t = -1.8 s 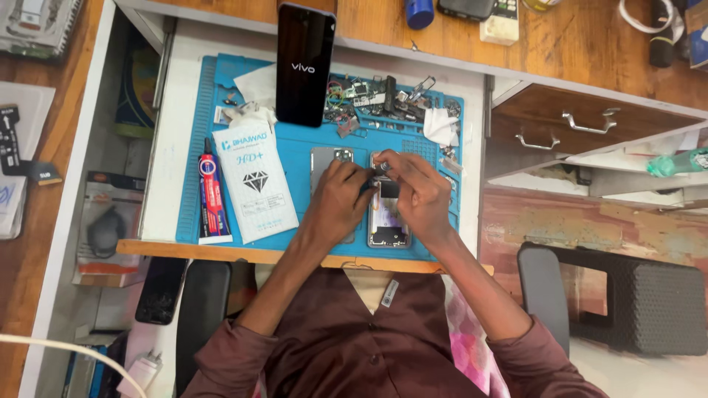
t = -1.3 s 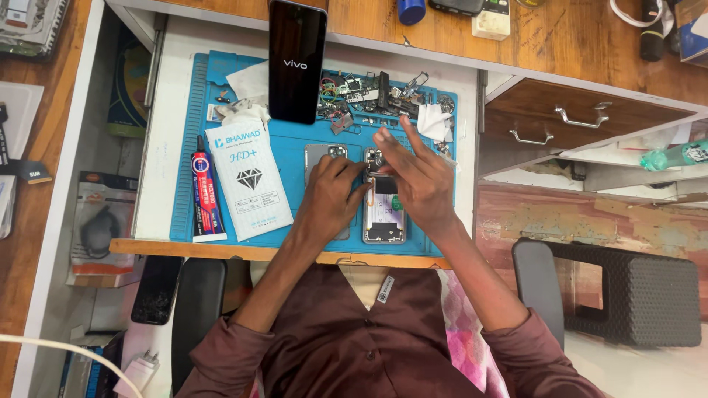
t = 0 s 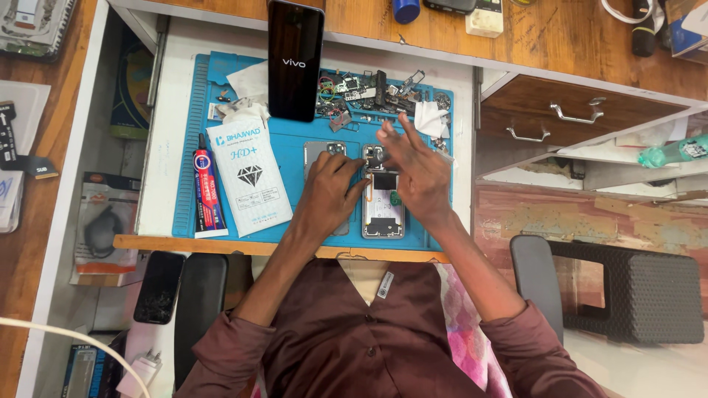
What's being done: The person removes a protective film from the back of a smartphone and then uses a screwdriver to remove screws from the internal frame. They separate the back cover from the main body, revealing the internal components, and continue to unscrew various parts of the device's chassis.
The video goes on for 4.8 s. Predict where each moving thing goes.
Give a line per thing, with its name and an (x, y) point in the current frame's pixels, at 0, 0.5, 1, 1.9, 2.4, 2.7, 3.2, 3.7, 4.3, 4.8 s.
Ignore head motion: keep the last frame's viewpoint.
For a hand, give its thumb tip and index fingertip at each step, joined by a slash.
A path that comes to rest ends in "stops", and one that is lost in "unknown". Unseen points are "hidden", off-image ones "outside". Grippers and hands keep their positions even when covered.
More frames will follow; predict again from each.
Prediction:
silver precision screwdriver: (383, 156) (382, 157) (382, 153) (416, 129) (401, 135) (401, 134) (408, 133) (407, 134) (420, 128) (421, 128)
left hand: (367, 184)/(363, 162) (368, 184)/(364, 163) (368, 184)/(364, 163) (336, 194)/(322, 198) (339, 201)/(320, 197) (338, 187)/(328, 185) (342, 181)/(331, 180) (344, 184)/(333, 182) (359, 186)/(355, 166) (358, 184)/(354, 167)
right hand: (400, 156)/(383, 133) (392, 160)/(383, 133) (395, 161)/(387, 130) (411, 136)/(429, 97) (394, 138)/(402, 112) (417, 141)/(397, 113) (420, 142)/(409, 107) (414, 144)/(409, 109) (410, 137)/(433, 98) (412, 135)/(438, 98)

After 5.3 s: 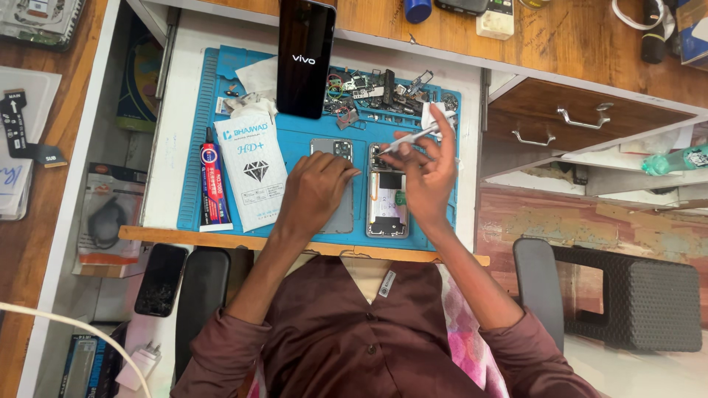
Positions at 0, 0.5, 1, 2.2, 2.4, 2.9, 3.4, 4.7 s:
silver precision screwdriver: (412, 137) (420, 136) (412, 138) (405, 142) (403, 144) (411, 141) (425, 130) (402, 131)
left hand: (356, 173)/(347, 171) (344, 182)/(330, 181) (345, 191)/(328, 190) (338, 175)/(327, 175) (340, 174)/(328, 175) (353, 181)/(343, 177) (350, 183)/(341, 181) (337, 168)/(323, 173)
right hand: (403, 144)/(433, 108) (411, 143)/(436, 106) (403, 146)/(420, 111) (418, 150)/(402, 120) (409, 154)/(399, 125) (404, 148)/(417, 114) (418, 136)/(451, 102) (391, 135)/(397, 113)

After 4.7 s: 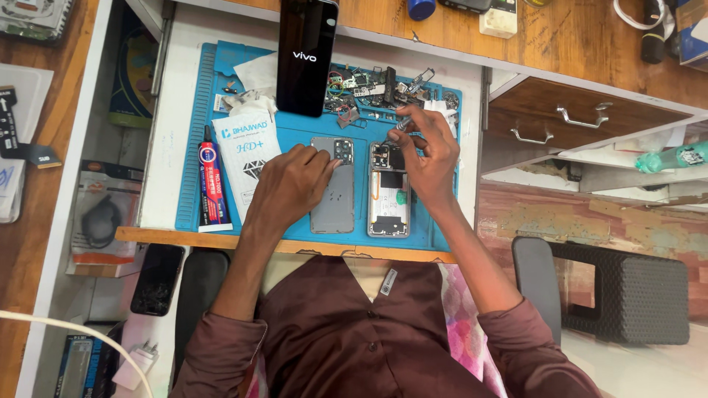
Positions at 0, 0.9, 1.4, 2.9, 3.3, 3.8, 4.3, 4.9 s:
silver precision screwdriver: (403, 127) (397, 126) (398, 129) (404, 124) (391, 129) stops
left hand: (336, 165)/(321, 170) (335, 165)/(322, 171) (337, 168)/(322, 172) (343, 181)/(327, 178) stops
right hand: (392, 131)/(397, 109) (414, 142)/(398, 102) (408, 136)/(399, 103) (398, 132)/(415, 96) (379, 136)/(389, 106) (406, 132)/(390, 99) (403, 138)/(389, 107) (393, 135)/(380, 110)

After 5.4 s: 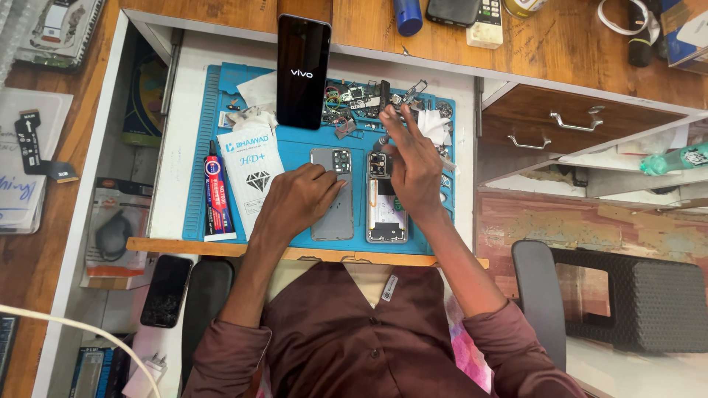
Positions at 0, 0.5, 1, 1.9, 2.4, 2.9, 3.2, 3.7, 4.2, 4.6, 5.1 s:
left hand: (342, 185)/(329, 187) (352, 179)/(344, 168) (356, 178)/(342, 174) (344, 189)/(323, 192) (342, 183)/(327, 187) (343, 180)/(330, 183) (326, 158)/(316, 141) (323, 120)/(281, 67) (314, 109)/(266, 68) (332, 125)/(329, 120) (347, 144)/(342, 138)
right hand: (395, 147)/(385, 119) (389, 140)/(406, 102) (390, 141)/(407, 101) (392, 143)/(395, 111) (376, 150)/(379, 120) (364, 151)/(374, 123) (369, 148)/(378, 119) (370, 145)/(384, 111) (379, 149)/(375, 121) (397, 150)/(382, 120) (390, 147)/(385, 115)

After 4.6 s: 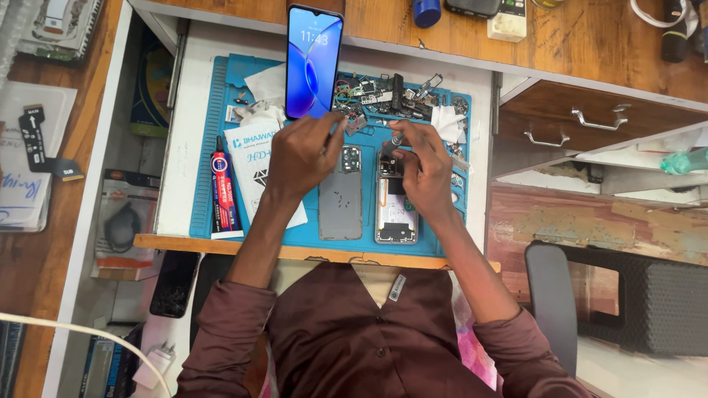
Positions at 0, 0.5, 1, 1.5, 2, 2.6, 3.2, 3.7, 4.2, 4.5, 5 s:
left hand: (342, 123)/(339, 119) (356, 143)/(352, 136) (359, 150)/(353, 146) (362, 154)/(354, 149) (370, 156)/(363, 154) (370, 160)/(363, 158) (332, 135)/(329, 135) (313, 133)/(311, 115) stops
right hand: (408, 150)/(393, 120) (401, 146)/(397, 115) (379, 152)/(384, 127) (388, 147)/(391, 123) (431, 147)/(410, 115) (416, 152)/(397, 123) (418, 151)/(400, 119) (395, 147)/(402, 115) (418, 148)/(405, 114) (396, 148)/(401, 116) (397, 150)/(400, 118)

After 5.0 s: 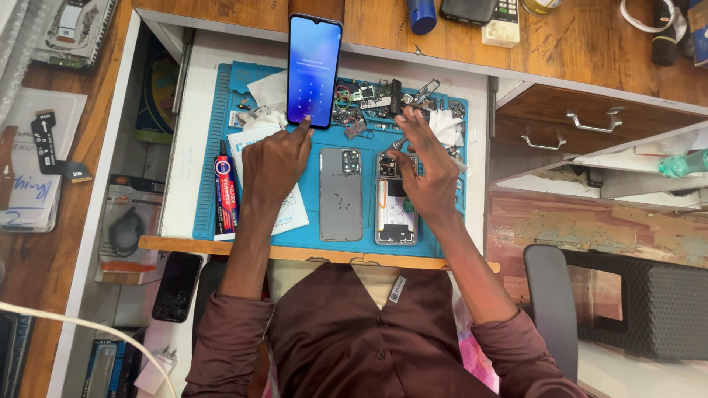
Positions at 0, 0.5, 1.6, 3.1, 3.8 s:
silver precision screwdriver: (396, 145) (396, 146) (397, 145) (405, 138) (408, 135)
left hand: (310, 133)/(307, 119) (306, 129)/(302, 118) (305, 129)/(303, 119) (317, 131)/(320, 105) (319, 141)/(316, 130)
right hand: (396, 151)/(398, 120) (420, 152)/(400, 119) (418, 150)/(397, 120) (397, 149)/(409, 111) (399, 148)/(410, 109)

